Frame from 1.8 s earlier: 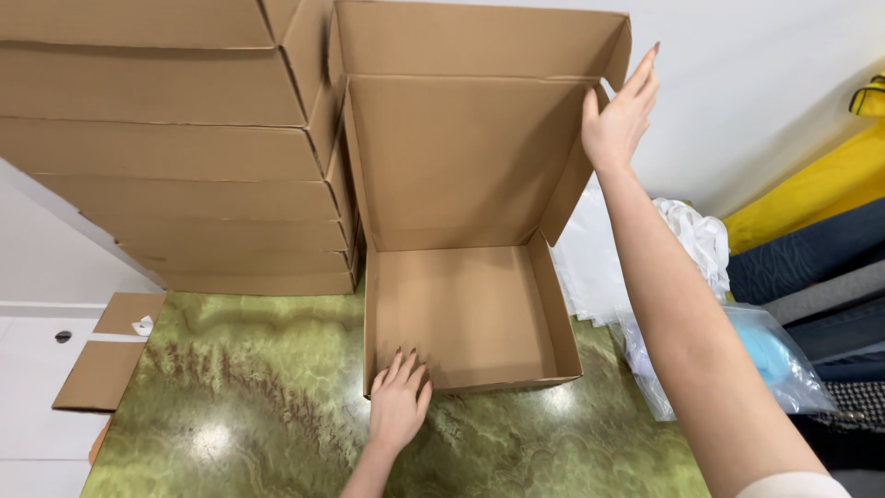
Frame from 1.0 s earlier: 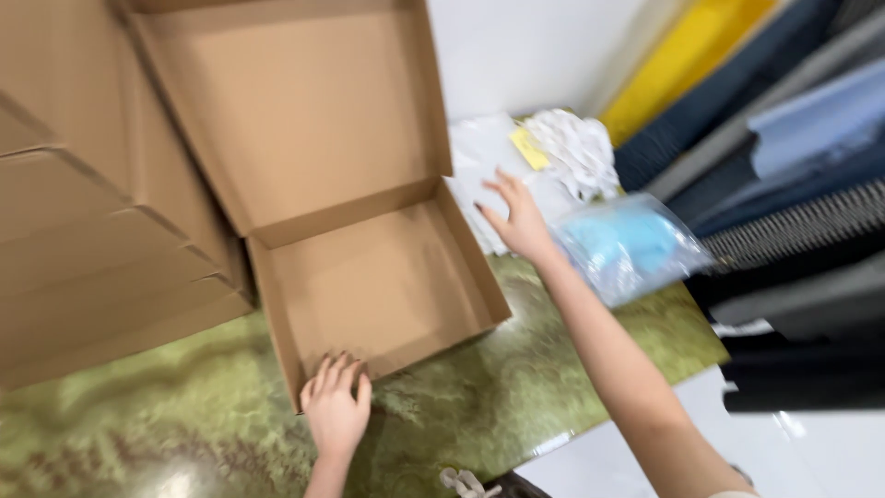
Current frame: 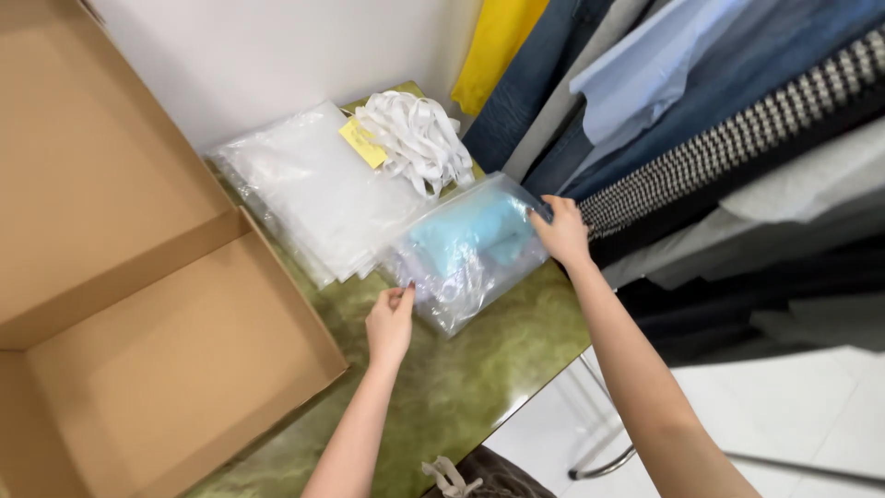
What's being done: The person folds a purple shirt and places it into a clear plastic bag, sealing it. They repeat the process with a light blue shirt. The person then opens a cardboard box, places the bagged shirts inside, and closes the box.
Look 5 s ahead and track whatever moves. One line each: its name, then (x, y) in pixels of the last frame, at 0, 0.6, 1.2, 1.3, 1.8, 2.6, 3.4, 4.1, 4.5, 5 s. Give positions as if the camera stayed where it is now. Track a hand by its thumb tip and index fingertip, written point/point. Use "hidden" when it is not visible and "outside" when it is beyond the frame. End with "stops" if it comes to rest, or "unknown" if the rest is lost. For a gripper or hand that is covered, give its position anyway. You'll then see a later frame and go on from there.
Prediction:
brown cardboard mailer box: (124, 297) (124, 297) (124, 297) (124, 297) (124, 297) (124, 297) (131, 283) (191, 355) (160, 427) (196, 398)
light blue shirt in clear plastic bag: (467, 246) (477, 238) (473, 243) (439, 252) (143, 362) (148, 372) (148, 372) (148, 372) hidden hidden
left hand: (415, 285)/(404, 293) (445, 255)/(435, 268) (425, 268)/(421, 279) (387, 285)/(383, 293) (77, 412)/(74, 417) outside outside outside outside outside
right hand: (532, 213)/(543, 200) (515, 204)/(520, 212) (511, 205)/(513, 204) (488, 207)/(492, 205) (223, 298)/(255, 272) (158, 171)/(156, 110) (227, 131)/(232, 143) (310, 267)/(307, 251) (329, 374)/(324, 322) (383, 450)/(339, 402)

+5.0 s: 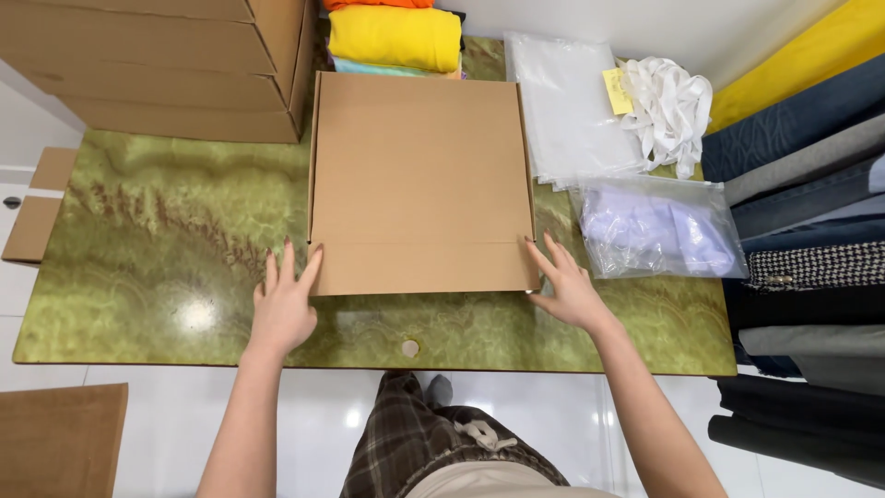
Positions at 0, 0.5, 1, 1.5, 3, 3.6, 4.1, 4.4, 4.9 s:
brown cardboard mailer box: (422, 184) (423, 182) (421, 185) (451, 108) (448, 57) (425, 51) (414, 59) (438, 81) (431, 178)
left hand: (306, 309)/(320, 250) (381, 224)/(369, 195) (338, 223)/(319, 191) (230, 96)/(248, 68) (267, 41)/outside (344, 17)/outside outside (314, 41)/(305, 52) (326, 216)/(311, 185)
right hand: (531, 301)/(525, 245) (452, 226)/(467, 194) (504, 216)/(531, 200) (668, 93)/(620, 90) (641, 51)/(636, 9) (521, 20)/outside outside (554, 51)/(585, 29) (536, 229)/(574, 187)

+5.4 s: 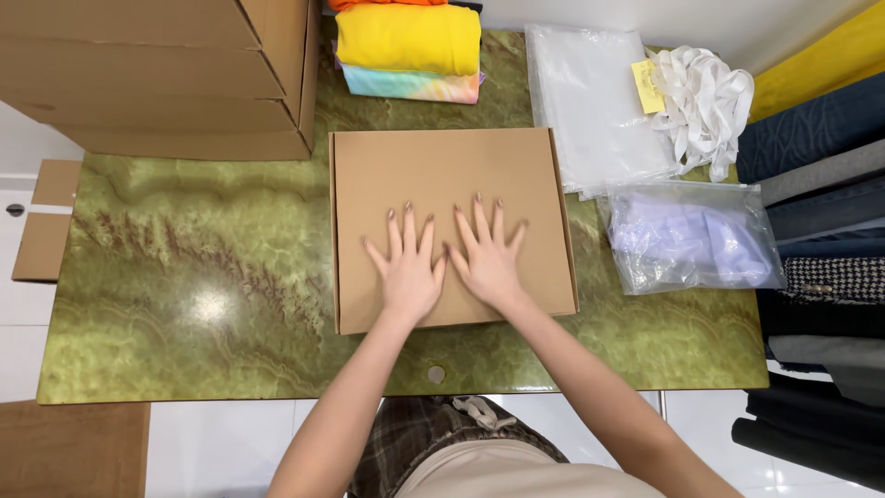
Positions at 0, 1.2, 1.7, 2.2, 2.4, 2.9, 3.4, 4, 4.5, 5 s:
brown cardboard mailer box: (451, 225) (401, 282) (227, 292) (136, 267) (132, 264) (139, 252) stops
left hand: (444, 254)/(428, 217) (323, 356)/(287, 331) (132, 369)/(91, 346) (9, 335)/outside (10, 330)/outside outside unknown
right hand: (450, 248)/(459, 208) (471, 351)/(499, 291) (284, 359)/(321, 293) (172, 333)/(223, 274) (175, 325)/(221, 266) (272, 48)/outside unknown

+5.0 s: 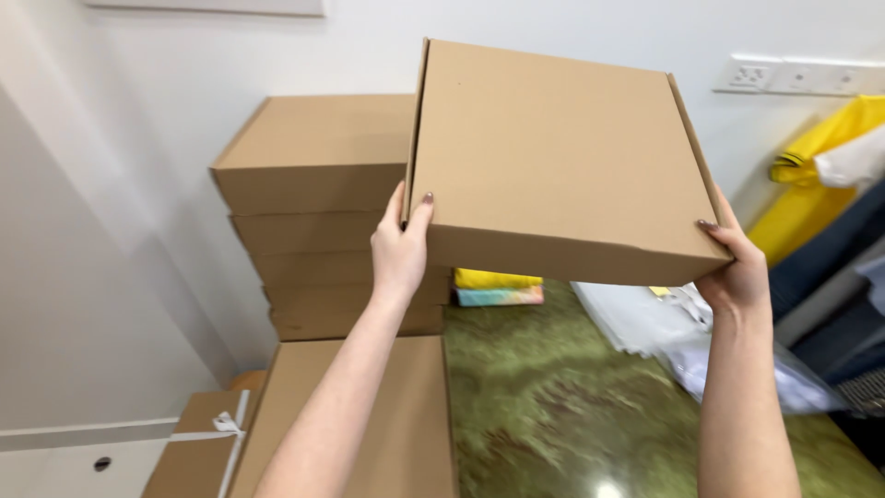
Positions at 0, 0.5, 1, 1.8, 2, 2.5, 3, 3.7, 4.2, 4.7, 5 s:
brown cardboard mailer box: (560, 163) (636, 336) (580, 398) (539, 358) (540, 357) (545, 358) (558, 349) (548, 290) (527, 290) (524, 290) (514, 292)
left hand: (427, 198)/(402, 183) (567, 378)/(532, 364) (528, 437)/(499, 429) (486, 414)/(472, 422) (486, 406)/(474, 419) (496, 388)/(479, 418) (514, 388)/(494, 426) (526, 254)/(484, 232) (536, 395)/(518, 378) stops
right hand: (708, 228)/(700, 180) (786, 388)/(776, 346) (697, 422)/(688, 389) (640, 384)/(643, 401) (635, 378)/(642, 391) (637, 367)/(643, 378) (650, 358)/(662, 362) (640, 229)/(655, 220) (603, 191)/(643, 164) (580, 199)/(604, 177) (597, 249)/(595, 239)

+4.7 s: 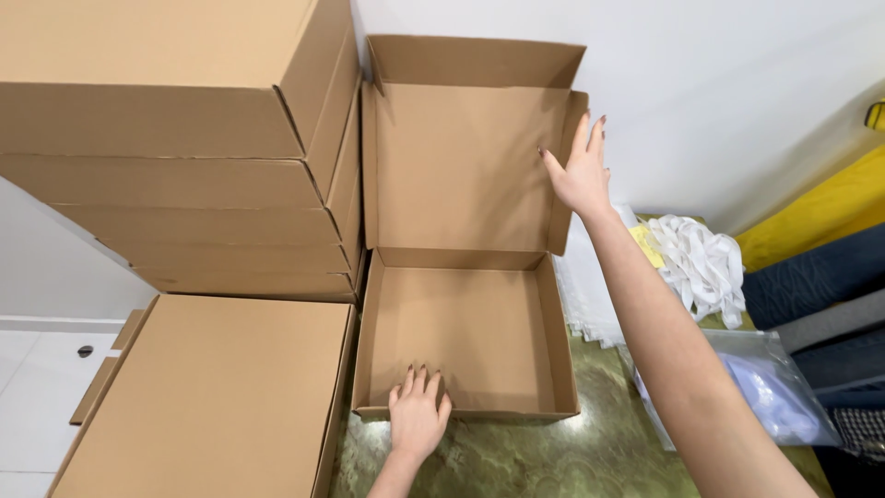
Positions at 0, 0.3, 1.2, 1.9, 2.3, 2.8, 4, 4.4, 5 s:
brown cardboard mailer box: (467, 256) (462, 254) (463, 266) (463, 266) (463, 266) (463, 266) (463, 266) (466, 247) (483, 273)
purple shirt in clear plastic bag: (758, 390) (758, 390) (703, 384) (683, 420) (686, 434) (680, 370) (471, 340) stops
left hand: (446, 396)/(438, 374) (449, 395)/(437, 370) (662, 402)/(629, 389) (642, 419)/(629, 409) (655, 408)/(625, 403) (624, 363)/(612, 359) (408, 255)/(401, 235) (409, 249)/(406, 232) (399, 247)/(356, 223)
right hand: (543, 150)/(589, 115) (557, 225)/(563, 206) (803, 386)/(834, 385) (794, 432)/(796, 432) (773, 442)/(772, 446) (780, 380)/(772, 369) (566, 189)/(608, 174) (583, 180)/(580, 182) (625, 259)/(622, 254)

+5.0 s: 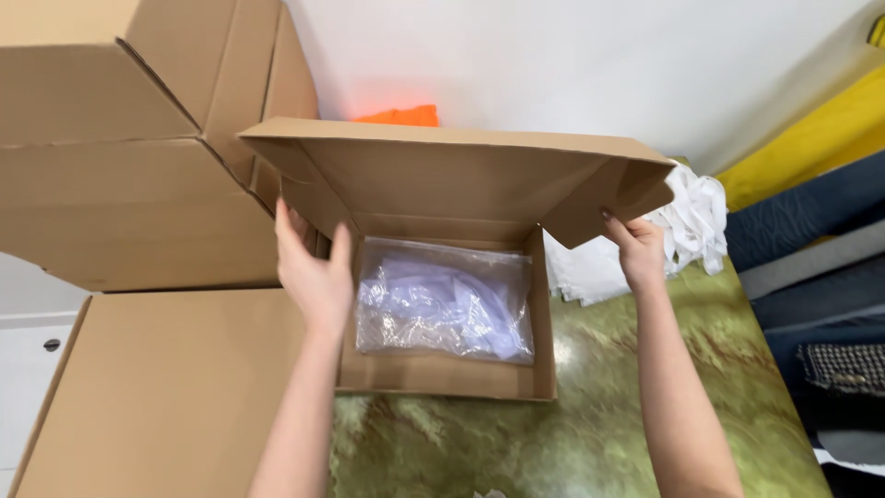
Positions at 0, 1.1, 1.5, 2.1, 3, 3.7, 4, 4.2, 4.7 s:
brown cardboard mailer box: (449, 242) (451, 255) (448, 251) (454, 247) (462, 321) (453, 324) (454, 322) (456, 323) (468, 327)
left hand: (342, 227)/(283, 204) (308, 232)/(314, 245) (310, 225)/(309, 230) (312, 211)/(305, 212) (351, 421)/(306, 375) (385, 495)/(371, 416) (389, 395)/(336, 379) (391, 392)/(338, 377) (283, 397)/(299, 356)
right hand: (605, 215)/(601, 210) (592, 206)/(584, 214) (589, 199)/(583, 205) (588, 200)/(585, 205) (593, 363)/(618, 305) (582, 448)/(577, 366) (545, 375)/(575, 328) (538, 375)/(567, 329) (685, 311)/(630, 290)

